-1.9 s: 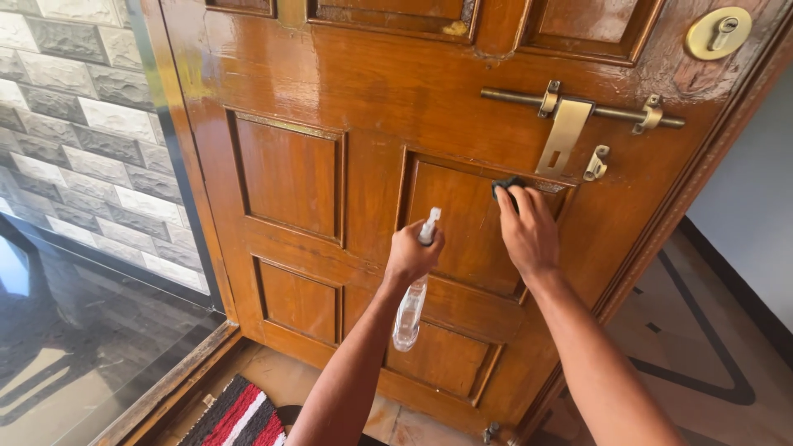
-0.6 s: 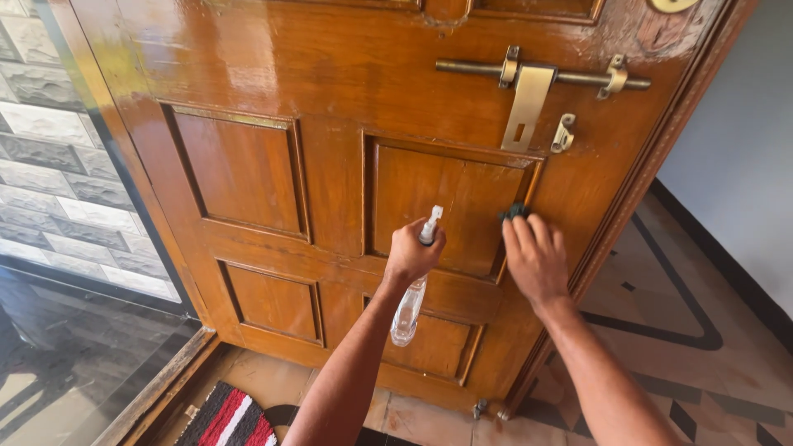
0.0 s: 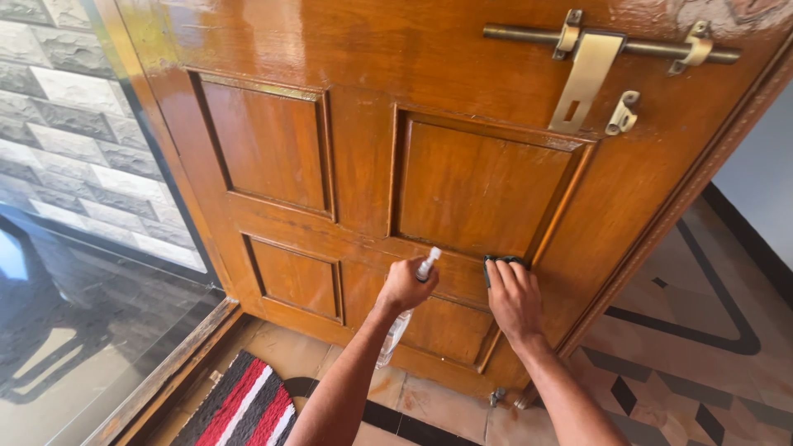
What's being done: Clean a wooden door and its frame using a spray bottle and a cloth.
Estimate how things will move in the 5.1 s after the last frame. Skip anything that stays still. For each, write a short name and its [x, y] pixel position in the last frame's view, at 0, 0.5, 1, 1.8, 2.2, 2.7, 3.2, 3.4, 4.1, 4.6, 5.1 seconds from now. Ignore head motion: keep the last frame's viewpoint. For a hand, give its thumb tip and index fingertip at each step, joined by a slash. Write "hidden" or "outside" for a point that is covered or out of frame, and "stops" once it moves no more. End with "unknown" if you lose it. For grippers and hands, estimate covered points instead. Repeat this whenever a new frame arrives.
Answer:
clear spray bottle: [400, 322] [394, 319] [349, 323] [347, 305] [396, 322] [450, 307] [376, 295] [355, 278] [413, 283] [429, 329] [416, 378]
dark green cloth: [506, 264] [496, 253] [410, 237] [401, 222] [459, 250] [562, 198] [472, 203] [459, 164] [552, 189] [522, 265] [491, 315]
left hand: [436, 270]/[429, 269] [428, 264]/[420, 271] [376, 266]/[370, 269] [373, 242]/[366, 251] [429, 265]/[421, 264] [488, 246]/[478, 249] [411, 224]/[402, 228] [386, 207]/[376, 214] [453, 217]/[442, 220] [469, 272]/[462, 271] [454, 332]/[445, 331]
right hand: [492, 279]/[491, 260] [490, 271]/[493, 253] [402, 251]/[399, 233] [393, 252]/[386, 232] [457, 284]/[441, 258] [546, 220]/[544, 205] [482, 223]/[467, 202] [463, 189]/[445, 166] [559, 222]/[539, 195] [529, 290]/[514, 276] [497, 329]/[483, 308]

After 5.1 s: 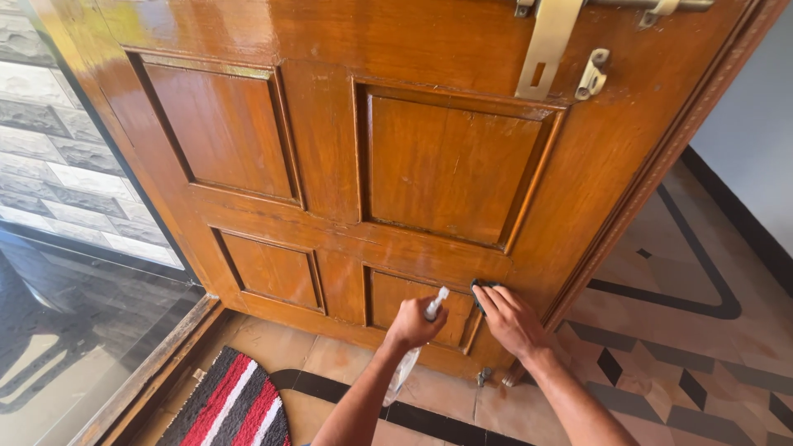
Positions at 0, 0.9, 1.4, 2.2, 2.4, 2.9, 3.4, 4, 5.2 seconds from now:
clear spray bottle: [410, 357] [355, 383] [349, 391] [405, 357] [412, 368] [417, 380] [412, 373] [402, 361] [432, 371]
dark green cloth: [484, 291] [408, 299] [388, 314] [468, 295] [477, 316] [453, 292] [458, 322] [453, 296] [484, 308]
left hand: [447, 310]/[438, 309] [375, 326]/[368, 332] [365, 338]/[358, 345] [426, 307]/[419, 312] [435, 322]/[429, 324] [440, 336]/[434, 337] [434, 326]/[428, 327] [427, 313]/[421, 310] [457, 326]/[451, 325]
right hand: [490, 305]/[476, 285] [415, 317]/[402, 298] [383, 330]/[377, 317] [469, 313]/[457, 298] [479, 336]/[466, 317] [460, 305]/[454, 292] [468, 328]/[462, 325] [459, 299]/[451, 283] [495, 320]/[484, 305]

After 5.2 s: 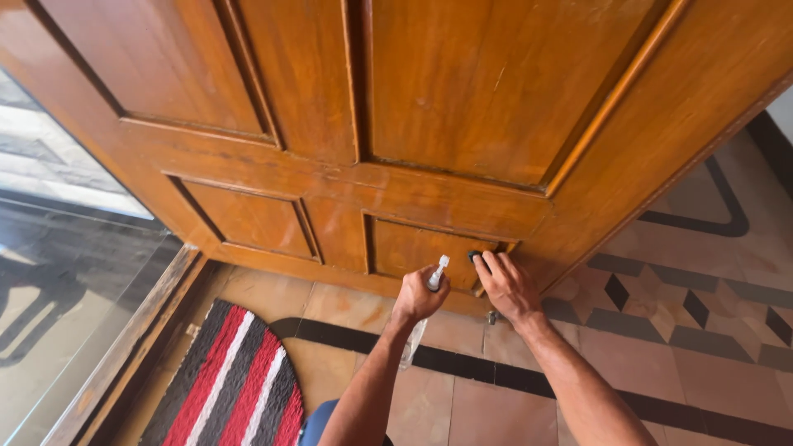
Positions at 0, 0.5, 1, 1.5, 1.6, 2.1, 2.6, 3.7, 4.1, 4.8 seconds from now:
clear spray bottle: [419, 326] [425, 347] [397, 351] [370, 350] [377, 346] [384, 348] [372, 351] [569, 242] [670, 228] [693, 222]
dark green cloth: [478, 258] [474, 278] [438, 296] [404, 280] [424, 287] [444, 277] [389, 272] [777, 76] outside [738, 124]
left hand: [447, 277]/[441, 275] [452, 308]/[446, 297] [418, 313]/[412, 307] [389, 309]/[383, 307] [399, 310]/[393, 304] [404, 301]/[397, 303] [391, 305]/[383, 307] [621, 188]/[608, 187] [734, 161]/[712, 148] [744, 142]/[717, 146]
right hand: [490, 271]/[479, 254] [483, 293]/[476, 278] [445, 305]/[438, 288] [407, 291]/[405, 278] [426, 295]/[425, 281] [444, 281]/[444, 271] [407, 284]/[393, 268] [778, 92]/outside outside [736, 136]/[753, 105]

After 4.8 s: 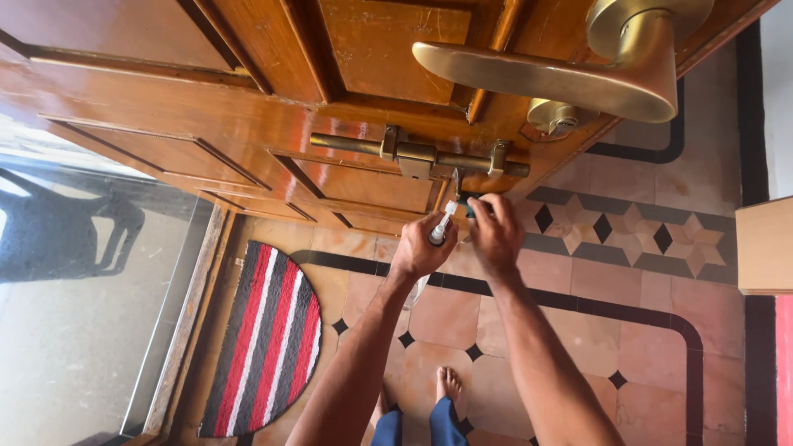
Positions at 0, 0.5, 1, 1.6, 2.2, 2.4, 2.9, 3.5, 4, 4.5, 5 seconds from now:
clear spray bottle: [426, 266] [434, 283] [404, 309] [286, 361] [138, 424] [92, 420] outside outside outside outside outside
dark green cloth: [470, 206] [469, 216] [444, 241] [323, 275] [177, 319] [127, 324] outside outside outside outside hidden
left hand: [455, 227]/[449, 226] [462, 235]/[455, 233] [430, 246]/[418, 248] [289, 291]/[283, 290] [146, 347]/[131, 341] [80, 341]/[79, 342] outside outside outside outside outside
right hand: [473, 209]/[473, 199] [471, 226]/[472, 211] [448, 241]/[455, 227] [324, 263]/[324, 257] [180, 309]/[167, 296] [151, 296]/[144, 292] outside outside outside outside unknown

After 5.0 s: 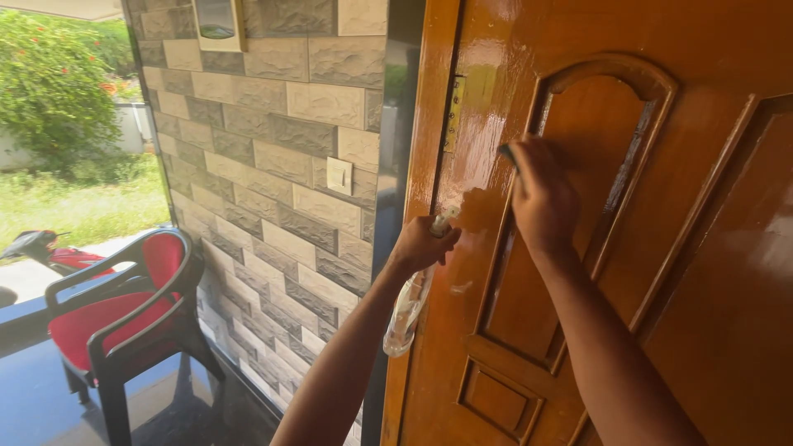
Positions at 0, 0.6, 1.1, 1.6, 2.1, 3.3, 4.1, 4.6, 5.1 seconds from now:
clear spray bottle: [413, 295] [407, 287] [407, 294] [416, 216] [414, 220] [397, 345] [400, 391] [413, 413] [434, 437]
dark green cloth: [508, 152] [502, 144] [468, 229] [469, 177] [486, 101] [464, 277] [500, 360] [474, 346] [517, 394]
left hand: [459, 230]/[449, 243] [450, 227]/[443, 237] [446, 237]/[444, 245] [457, 145]/[451, 158] [454, 151]/[449, 163] [432, 294]/[428, 303] [443, 349]/[440, 353] [458, 368]/[455, 373] [477, 382]/[472, 386]
right hand: [520, 161]/[521, 142] [496, 169]/[492, 166] [474, 243]/[460, 233] [473, 201]/[459, 197] [483, 127]/[474, 108] [472, 303]/[459, 288] [496, 397]/[484, 369] [461, 378]/[461, 355] [521, 423]/[511, 396]

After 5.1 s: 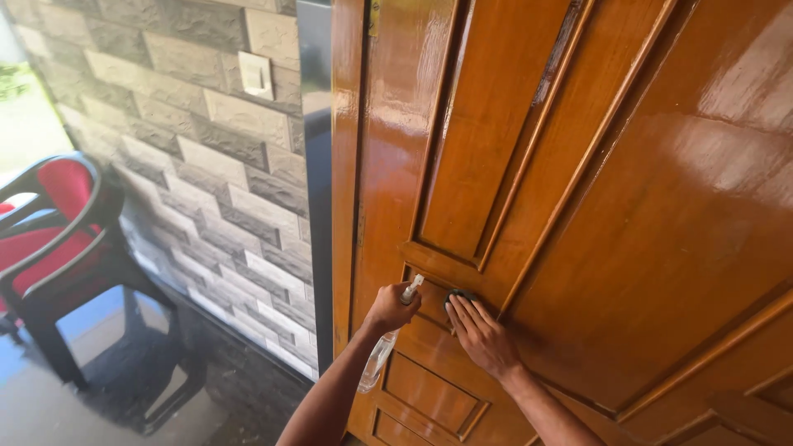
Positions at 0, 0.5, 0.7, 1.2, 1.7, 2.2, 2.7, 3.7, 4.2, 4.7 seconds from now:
clear spray bottle: [383, 347] [385, 379] [381, 377] [385, 383] [394, 364] [378, 379] [387, 368] [384, 363] [383, 369] [390, 351]
dark green cloth: [457, 301] [424, 286] [419, 294] [441, 317] [438, 292] [424, 318] [448, 336] [431, 328] [437, 339] [451, 320]
left hand: [421, 295]/[416, 299] [415, 321]/[412, 324] [411, 324]/[406, 328] [418, 336]/[411, 335] [428, 314]/[426, 308] [411, 326]/[409, 323] [413, 335]/[413, 325] [405, 332]/[402, 331] stops
right hand: [461, 325]/[452, 303] [426, 312]/[420, 291] [424, 320]/[418, 298] [445, 338]/[434, 315] [435, 320]/[431, 295] [418, 340]/[414, 319] [444, 354]/[438, 329] [425, 349]/[420, 325] [440, 354]/[438, 341] [454, 329]/[449, 321]

